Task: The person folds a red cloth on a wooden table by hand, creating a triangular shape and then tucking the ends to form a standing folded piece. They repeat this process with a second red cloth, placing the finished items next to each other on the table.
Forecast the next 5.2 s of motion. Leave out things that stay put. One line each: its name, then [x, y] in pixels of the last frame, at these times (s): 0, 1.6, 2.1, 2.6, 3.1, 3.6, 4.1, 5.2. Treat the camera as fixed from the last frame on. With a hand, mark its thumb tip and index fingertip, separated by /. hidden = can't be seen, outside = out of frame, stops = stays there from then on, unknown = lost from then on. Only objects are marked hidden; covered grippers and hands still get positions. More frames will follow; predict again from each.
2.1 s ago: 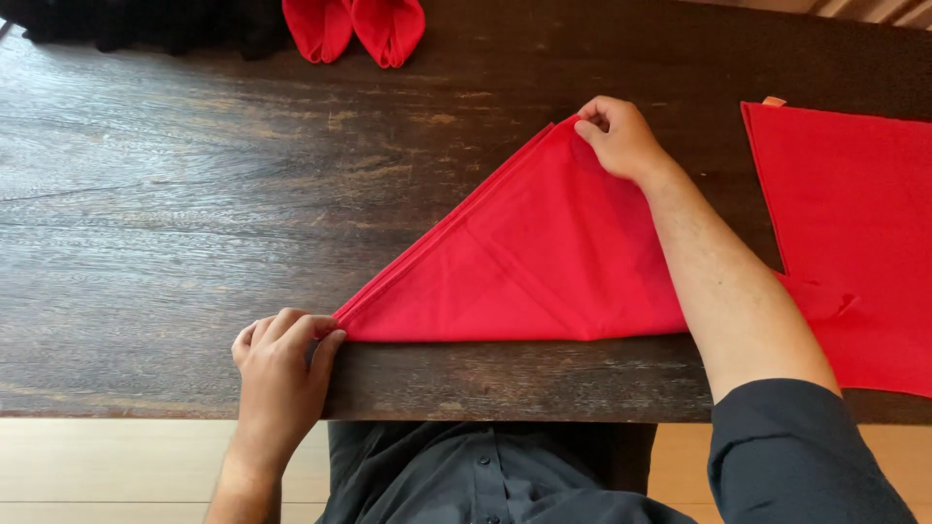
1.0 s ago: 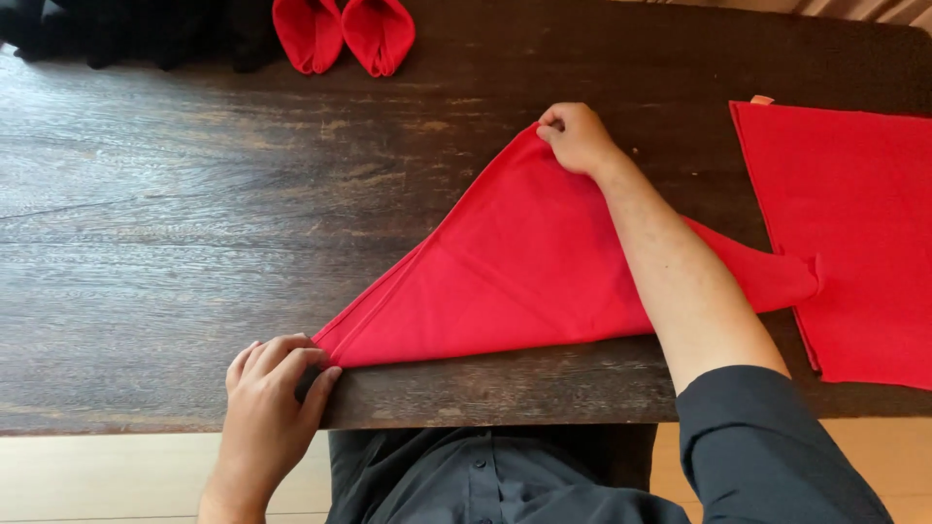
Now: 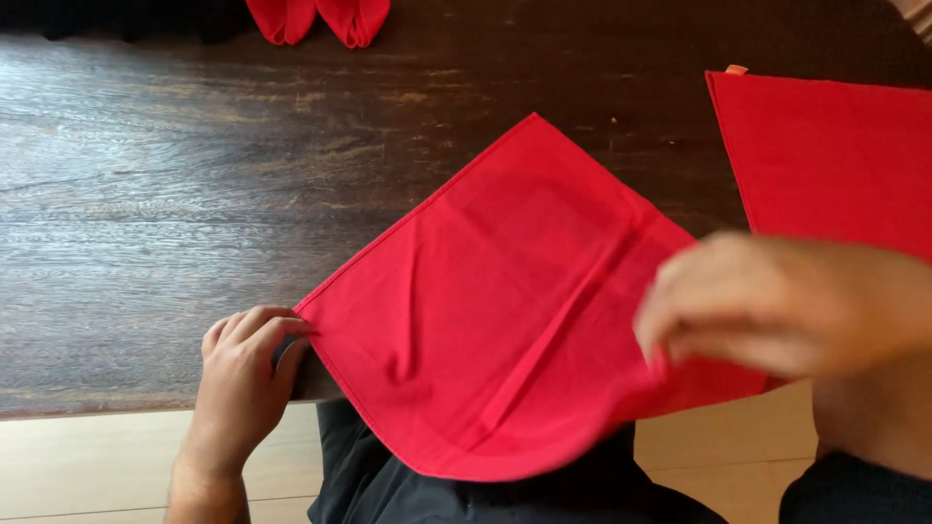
red cloth napkin: [524, 298] [506, 72] [512, 131] [519, 206] [481, 237] [471, 236] [499, 220] [502, 231]
left hand: [299, 344]/[308, 335] [107, 140]/[95, 132] unknown

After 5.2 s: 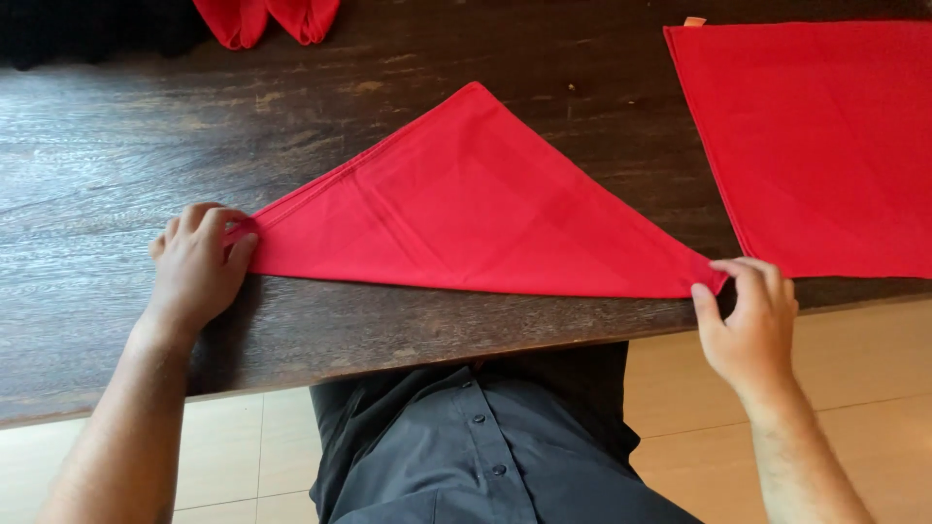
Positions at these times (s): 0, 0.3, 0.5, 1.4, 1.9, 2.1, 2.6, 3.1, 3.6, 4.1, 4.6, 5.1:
red cloth napkin: [469, 211] [471, 210] [470, 211] [467, 221] [473, 229] [469, 228] [469, 242] [462, 241] [460, 200] [454, 193] [448, 185] [464, 167]
left hand: [250, 238]/[244, 221] [236, 246]/[226, 242] [229, 246]/[226, 252] [206, 267]/[210, 277] [207, 276]/[202, 277] [213, 270]/[205, 274] [214, 274]/[211, 272] [213, 274]/[211, 272] [228, 256]/[223, 248] [226, 253]/[224, 249] [243, 245]/[237, 238] [328, 244]/[313, 189]
right hand: [698, 291]/[712, 267] [695, 273]/[713, 256] [699, 272]/[706, 264] [721, 294]/[714, 300] [715, 295]/[726, 311] [710, 269]/[712, 268] [478, 122]/[478, 106] [473, 110]/[481, 117] [473, 79]/[475, 72] [462, 53]/[471, 52] [455, 61]/[446, 37] [380, 283]/[368, 215]

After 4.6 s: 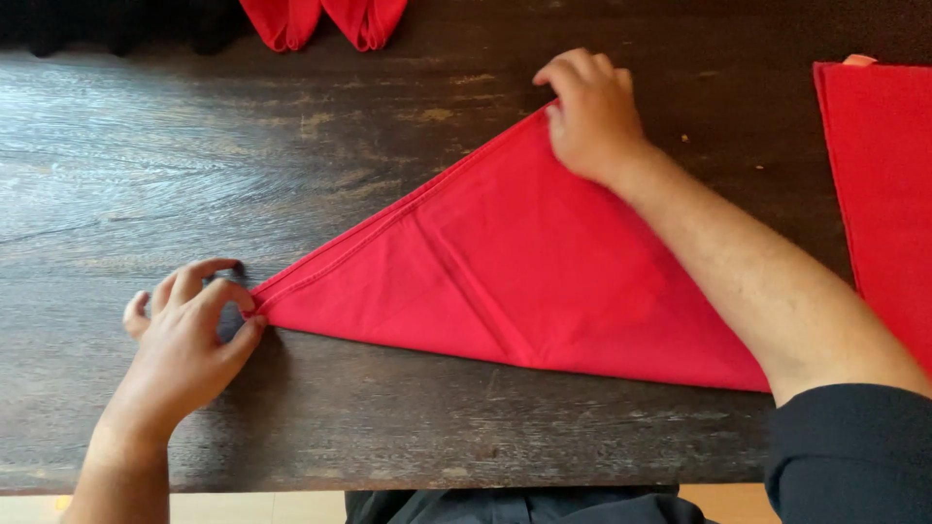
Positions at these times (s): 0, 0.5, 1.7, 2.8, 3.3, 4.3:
red cloth napkin: [524, 265] [548, 244] [566, 230] [544, 247] [488, 262] [459, 236]
left hand: [257, 324]/[252, 315] [355, 330]/[350, 258] [311, 299]/[309, 243] [233, 279]/[227, 281] [353, 319]/[351, 269] [502, 498]/[470, 415]
right hand: [541, 120]/[532, 92] [416, 394]/[413, 294] outside outside outside [915, 154]/[920, 129]

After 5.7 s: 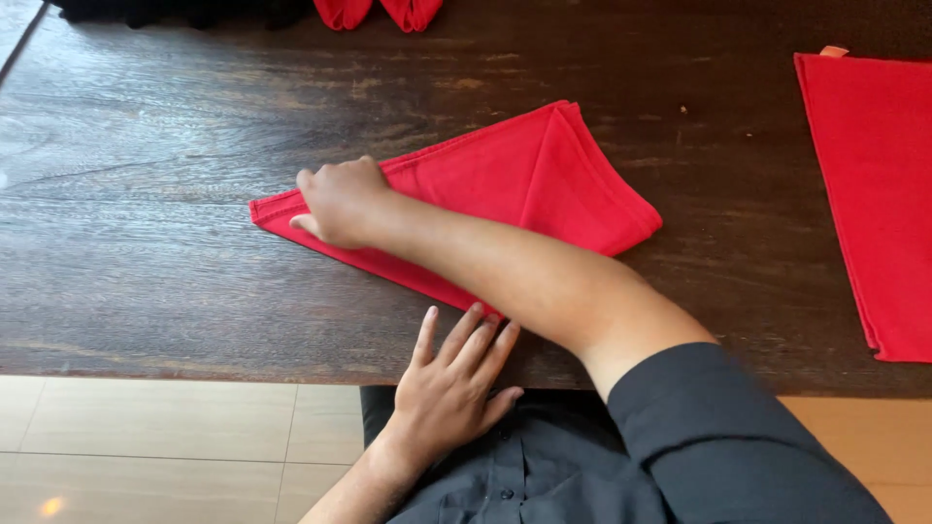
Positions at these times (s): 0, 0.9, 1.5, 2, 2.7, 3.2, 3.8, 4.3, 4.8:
red cloth napkin: [481, 186] [484, 205] [494, 192] [486, 207] [481, 196] [475, 236] [526, 194] [521, 195] [530, 204]
right hand: [290, 221]/[319, 193] [342, 344]/[307, 277] [508, 243]/[460, 188] [662, 112]/[670, 71] [271, 220]/[280, 211] [363, 127]/[382, 143] [567, 112]/[555, 120] [546, 104]/[544, 108] [468, 189]/[454, 164]

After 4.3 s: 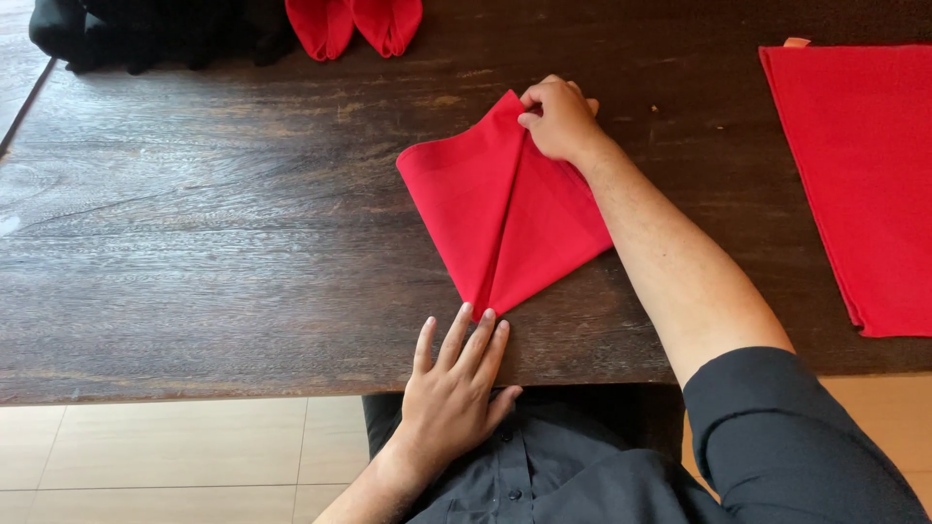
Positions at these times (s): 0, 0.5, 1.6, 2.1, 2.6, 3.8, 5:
red cloth napkin: [502, 204] [508, 211] [505, 198] [505, 215] [508, 209] [495, 15] [501, 204]
left hand: [519, 389]/[503, 325] [519, 392]/[504, 326] [516, 389]/[502, 328] [518, 395]/[504, 327] [517, 394]/[502, 327] [516, 393]/[514, 333] [455, 335]/[459, 304]
right hand: [523, 117]/[522, 120] [448, 201]/[433, 179] [417, 337]/[373, 296] [486, 195]/[453, 160] [504, 124]/[540, 120] [517, 35]/[536, 22] [491, 251]/[493, 208]

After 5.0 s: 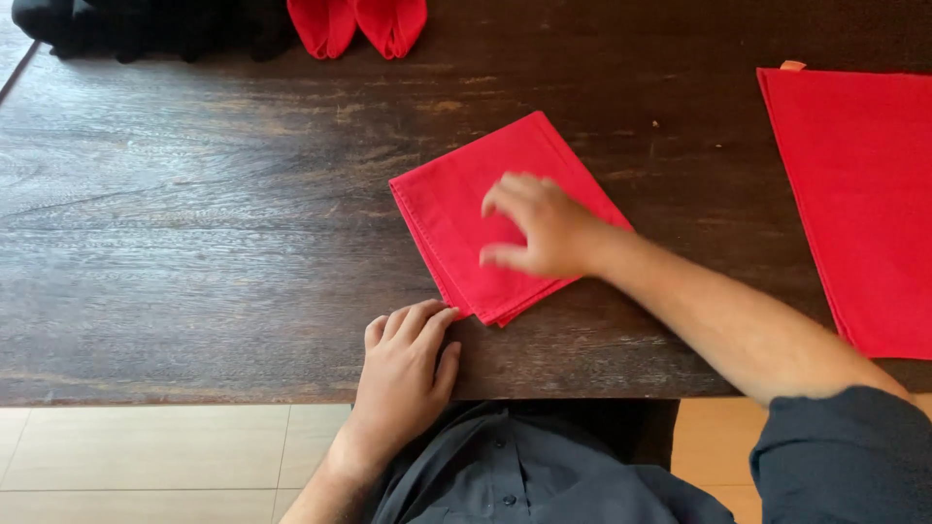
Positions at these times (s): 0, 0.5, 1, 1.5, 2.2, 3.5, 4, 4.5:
left hand: [452, 343]/[457, 311] [456, 340]/[457, 303] [505, 348]/[497, 295] [508, 357]/[497, 303] [490, 362]/[488, 298] [515, 380]/[503, 313] [521, 388]/[516, 323] [523, 390]/[519, 330]
right hand: [490, 257]/[494, 214] [490, 268]/[480, 248] [494, 235]/[485, 218] [500, 295]/[491, 288] [531, 369]/[497, 317] [473, 176]/[456, 138] [531, 115]/[540, 111] [525, 120]/[528, 110]

